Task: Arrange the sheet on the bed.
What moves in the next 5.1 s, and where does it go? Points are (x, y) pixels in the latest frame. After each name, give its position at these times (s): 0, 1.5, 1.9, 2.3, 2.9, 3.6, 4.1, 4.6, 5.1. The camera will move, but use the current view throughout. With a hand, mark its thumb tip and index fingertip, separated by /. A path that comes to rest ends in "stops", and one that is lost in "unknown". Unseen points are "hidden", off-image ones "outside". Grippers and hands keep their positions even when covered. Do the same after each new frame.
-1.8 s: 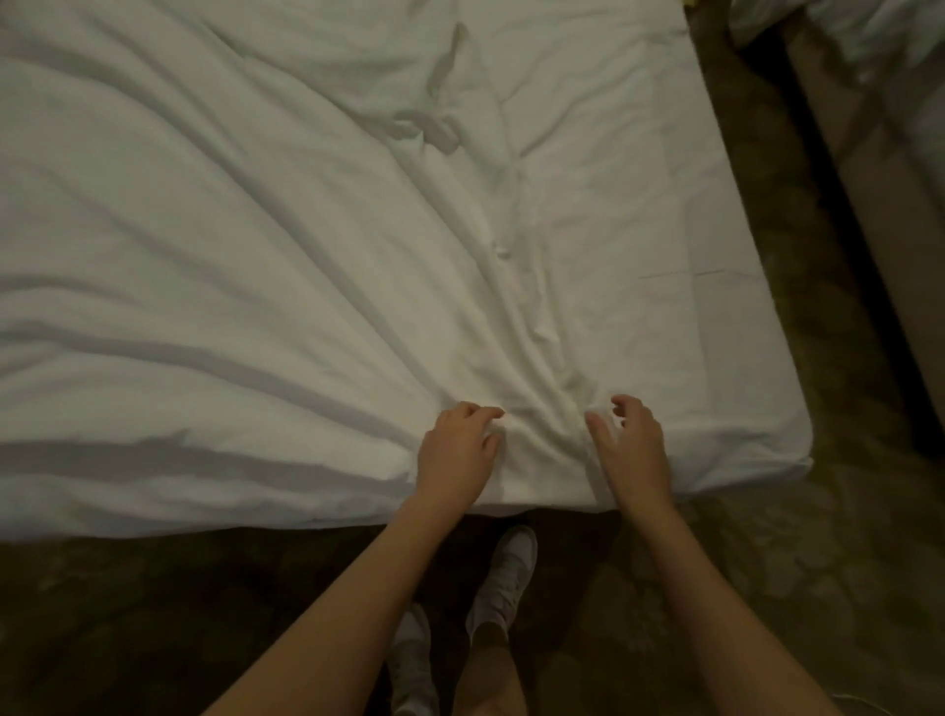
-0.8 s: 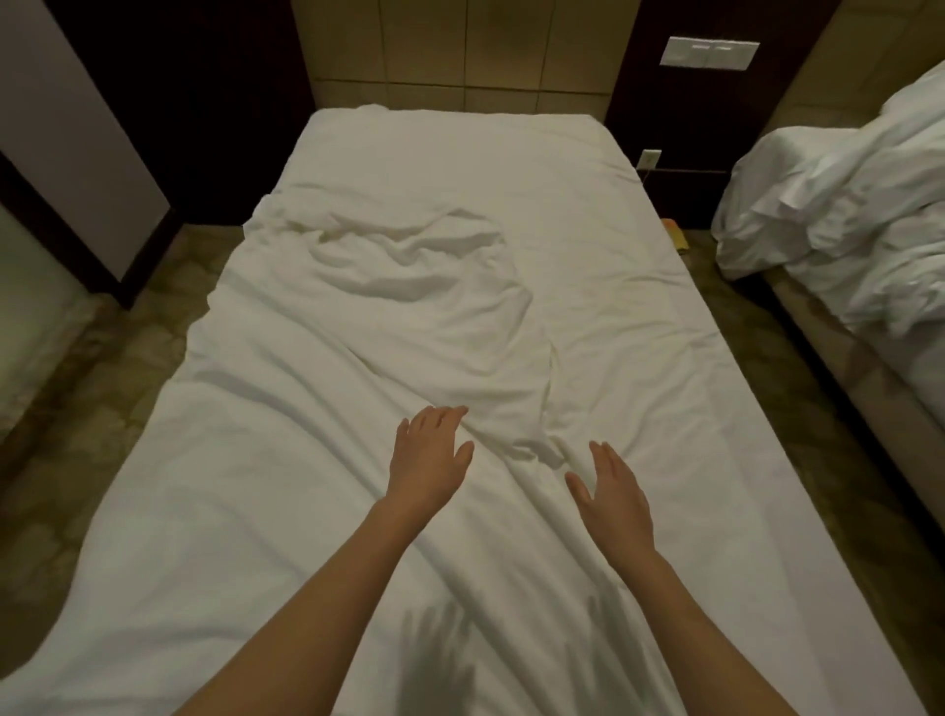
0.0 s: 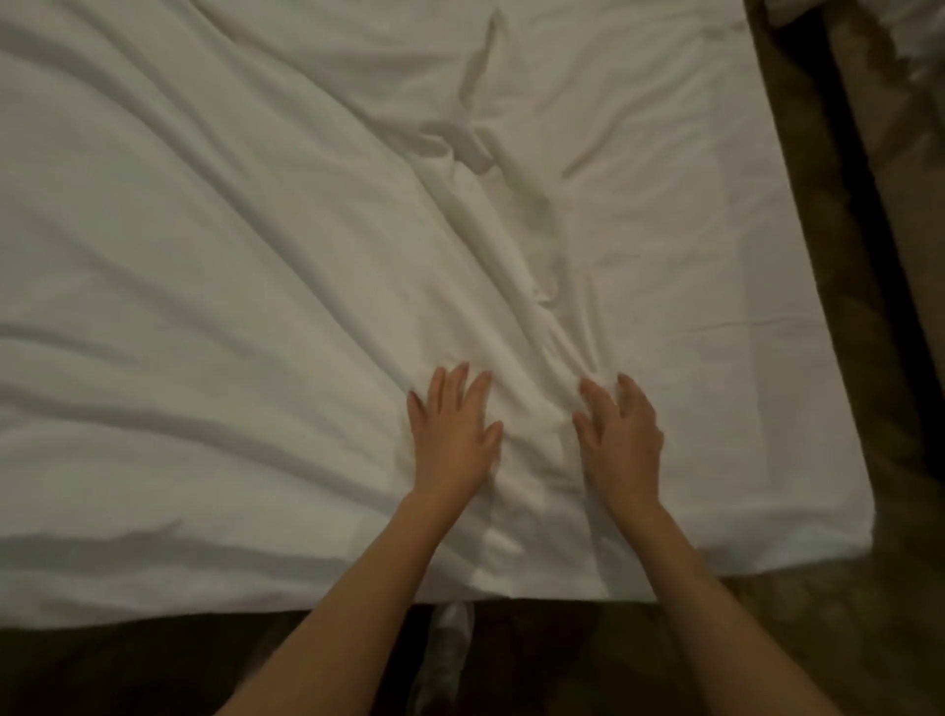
white bed sheet: (266, 281) (236, 186) (236, 186) (236, 186) (300, 163) (293, 68) (320, 71) (312, 29) (334, 11)
left hand: (497, 410)/(480, 357) (892, 76)/(844, 49) outside outside outside outside outside outside outside
right hand: (581, 415)/(588, 381) outside outside outside outside outside outside outside outside

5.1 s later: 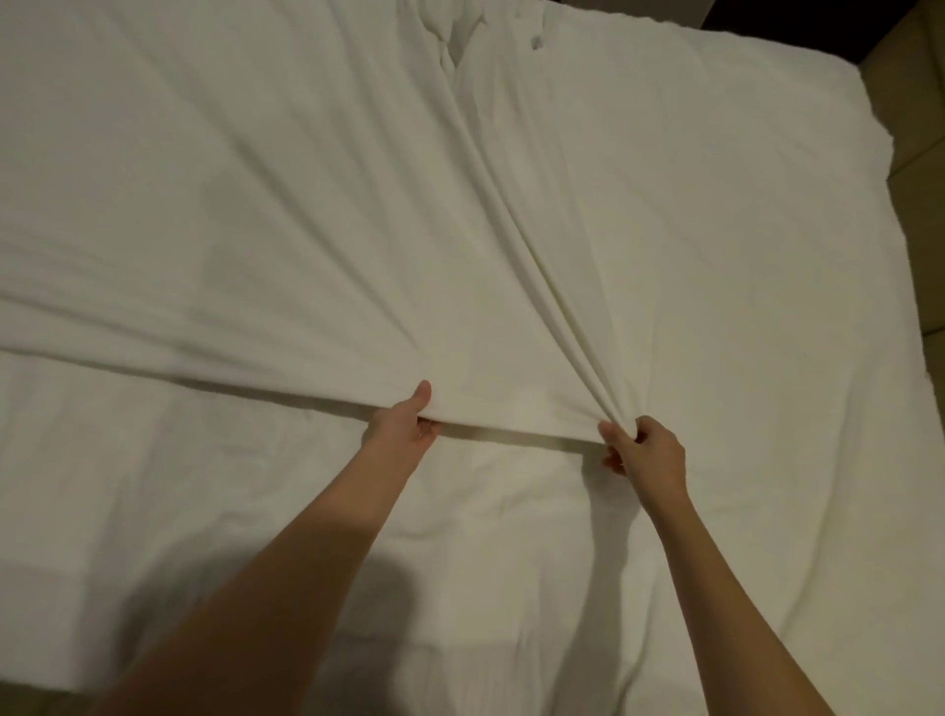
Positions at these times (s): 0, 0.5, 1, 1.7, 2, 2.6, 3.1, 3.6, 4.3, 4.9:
white bed sheet: (266, 192) (296, 238) (298, 274) (174, 258) (174, 258) (174, 258) (174, 258) (308, 195) (154, 235) (154, 235)
left hand: (433, 386)/(431, 390) (447, 500)/(443, 502) (453, 611)/(444, 604) (326, 596)/(302, 569) (283, 458)/(262, 380) (319, 198)/(299, 144) (449, 176)/(444, 133) (472, 144)/(481, 144) (517, 184)/(522, 158) (358, 116)/(373, 83)
right hand: (603, 423)/(625, 447) (614, 554)/(632, 578) (638, 686)/outside (617, 633)/(665, 593) (560, 517)/(616, 452) (520, 213)/(568, 161) (522, 188)/(564, 157) (561, 166)/(561, 155) (545, 201)/(566, 174) (435, 156)/(466, 122)

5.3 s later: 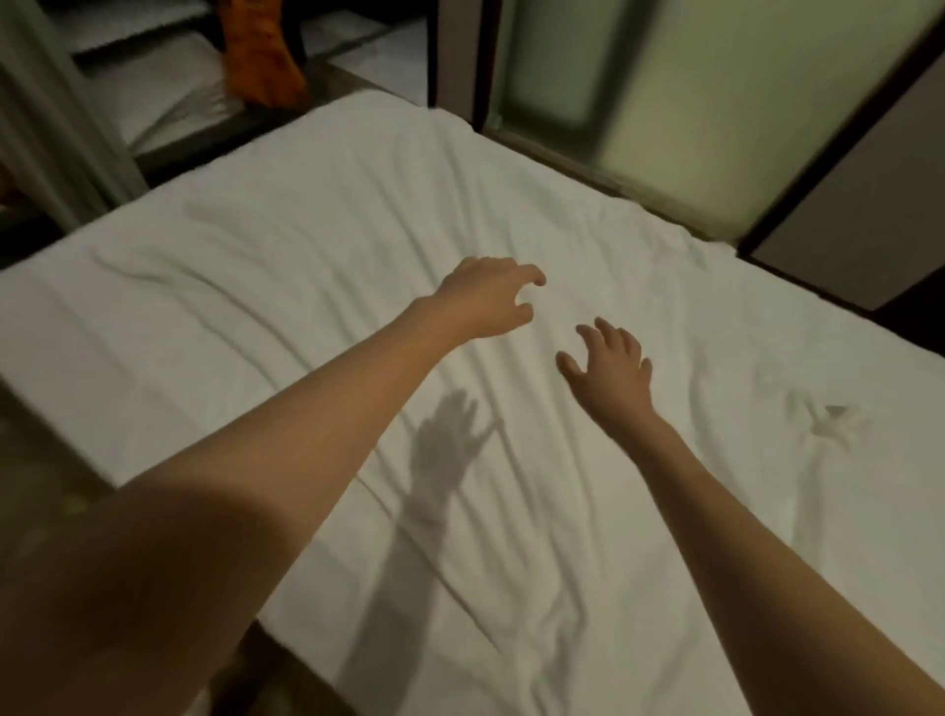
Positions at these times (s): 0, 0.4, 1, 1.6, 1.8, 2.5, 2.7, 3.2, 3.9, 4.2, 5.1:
white bed sheet: (472, 369) (472, 369) (472, 369) (472, 369) (472, 369) (472, 369) (472, 369) (430, 208) (432, 222) (420, 223) (386, 261)
left hand: (532, 301)/(543, 271) (51, 192)/(84, 153) outside/(9, 113) (56, 47)/(90, 42) outside (302, 29)/(325, 32) (353, 48)/(372, 54) (431, 109)/(444, 112) (425, 108)/(426, 114) (400, 107)/(415, 102) (359, 150)/(378, 148)
right hand: (562, 351)/(582, 324) (130, 230)/(184, 211) (55, 165)/(94, 150) (103, 97)/(143, 94) (101, 70)/(140, 69) (303, 74)/(332, 76) (344, 82)/(370, 87) (402, 122)/(419, 128) (382, 129)/(394, 132) (334, 140)/(347, 156) (248, 208)/(252, 221)

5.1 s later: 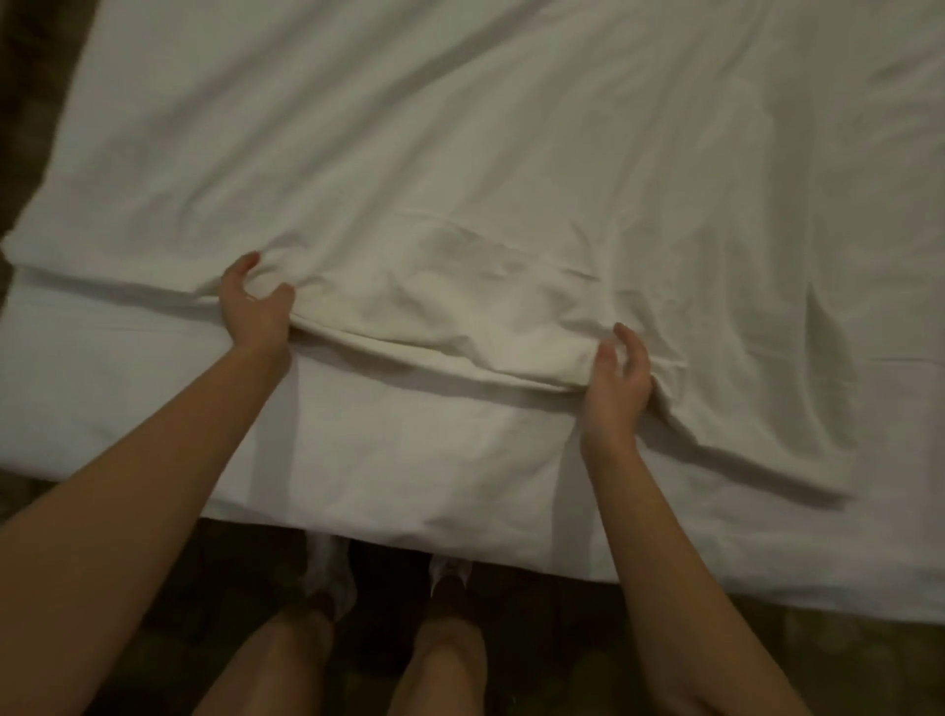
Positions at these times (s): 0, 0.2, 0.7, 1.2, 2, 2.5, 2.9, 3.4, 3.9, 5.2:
white bed sheet: (487, 177) (499, 164) (512, 2) (494, 13) outside outside outside outside outside outside
left hand: (288, 285)/(257, 254) (272, 277)/(241, 247) (138, 299)/(91, 259) outside outside unknown
right hand: (605, 345)/(620, 326) (646, 387)/(686, 360) (710, 478)/(803, 426) outside unknown

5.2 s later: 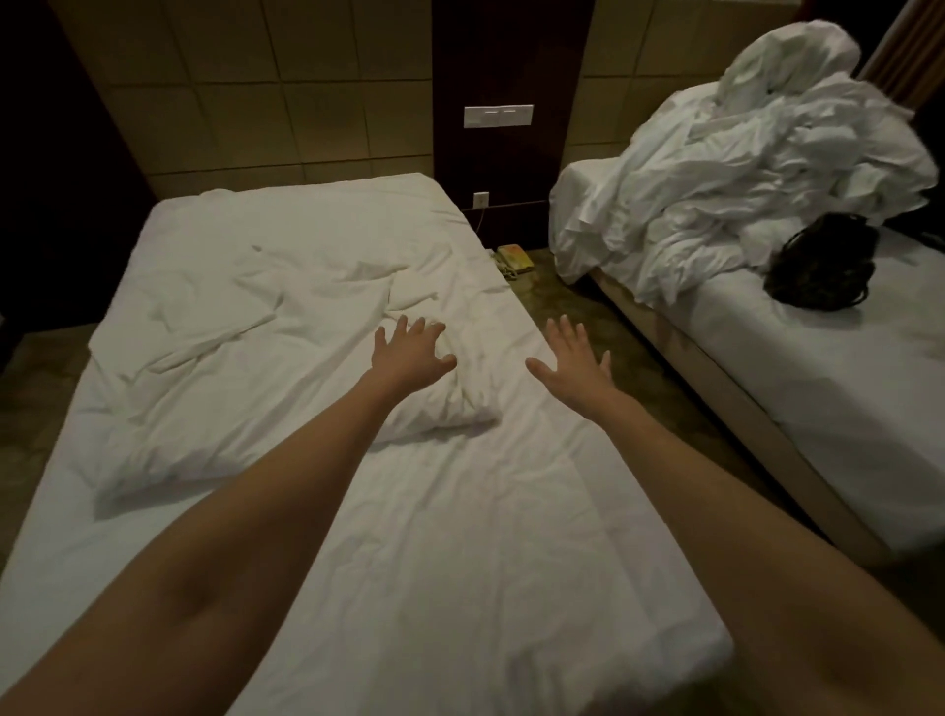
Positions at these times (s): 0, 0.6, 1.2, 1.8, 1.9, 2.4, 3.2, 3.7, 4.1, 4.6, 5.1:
white bed sheet: (295, 362) (295, 362) (295, 362) (295, 362) (295, 362) (360, 381) (381, 338) (387, 339) (386, 337) (401, 330) (424, 322)
left hand: (451, 353)/(440, 320) (592, 322)/(568, 300) (546, 278)/(536, 280) (468, 248)/(461, 253) (456, 254)/(448, 259) (424, 288)/(418, 291) (436, 240)/(433, 245) (442, 249)/(443, 260) (442, 251)/(441, 257) (452, 242)/(451, 249) (473, 235)/(470, 241)
right hand: (527, 356)/(548, 318) (676, 325)/(659, 301) (572, 242)/(559, 241) (496, 236)/(486, 242) (480, 241)/(470, 248) (423, 279)/(410, 284) (420, 243)/(421, 246) (425, 246)/(415, 250) (437, 241)/(422, 248) (443, 239)/(438, 242) (461, 233)/(457, 237)

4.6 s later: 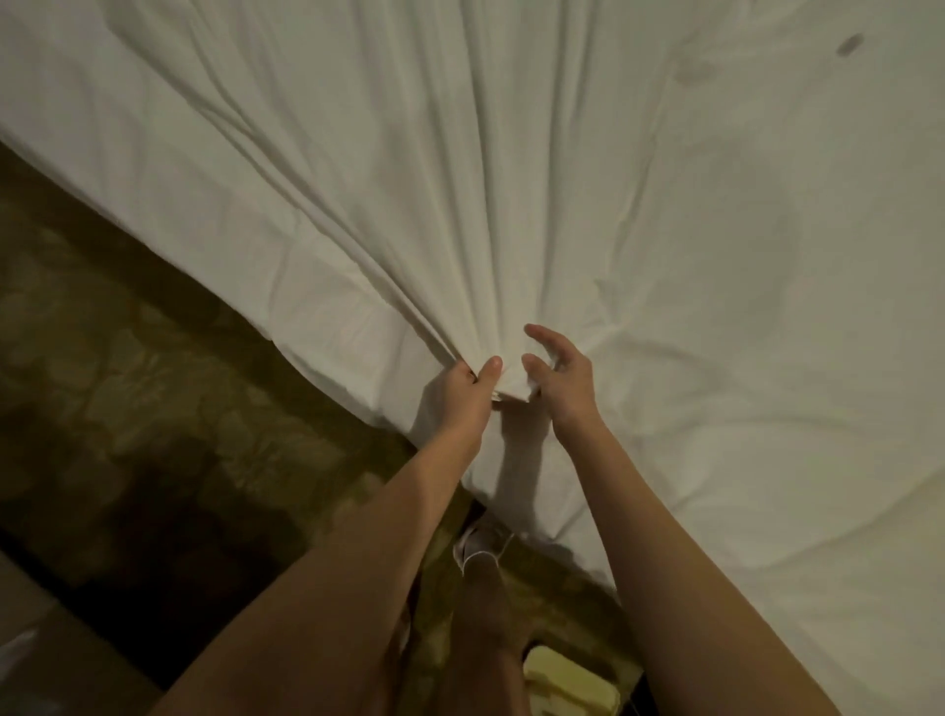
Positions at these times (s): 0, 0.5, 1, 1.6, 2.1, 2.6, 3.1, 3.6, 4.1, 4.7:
white bed sheet: (443, 148) (430, 211) (472, 167) (472, 167) (472, 167) (600, 87) (591, 13) outside (595, 13) (561, 11)
left hand: (492, 359)/(491, 356) (484, 468)/(481, 445) (522, 343)/(535, 295) (649, 71)/(668, 26) outside outside outside outside outside outside
right hand: (528, 360)/(525, 329) (522, 455)/(517, 423) (597, 374)/(622, 350) (746, 140)/(782, 121) (786, 49)/(813, 35) (770, 54)/(781, 50) (784, 18)/(785, 7) outside outside outside

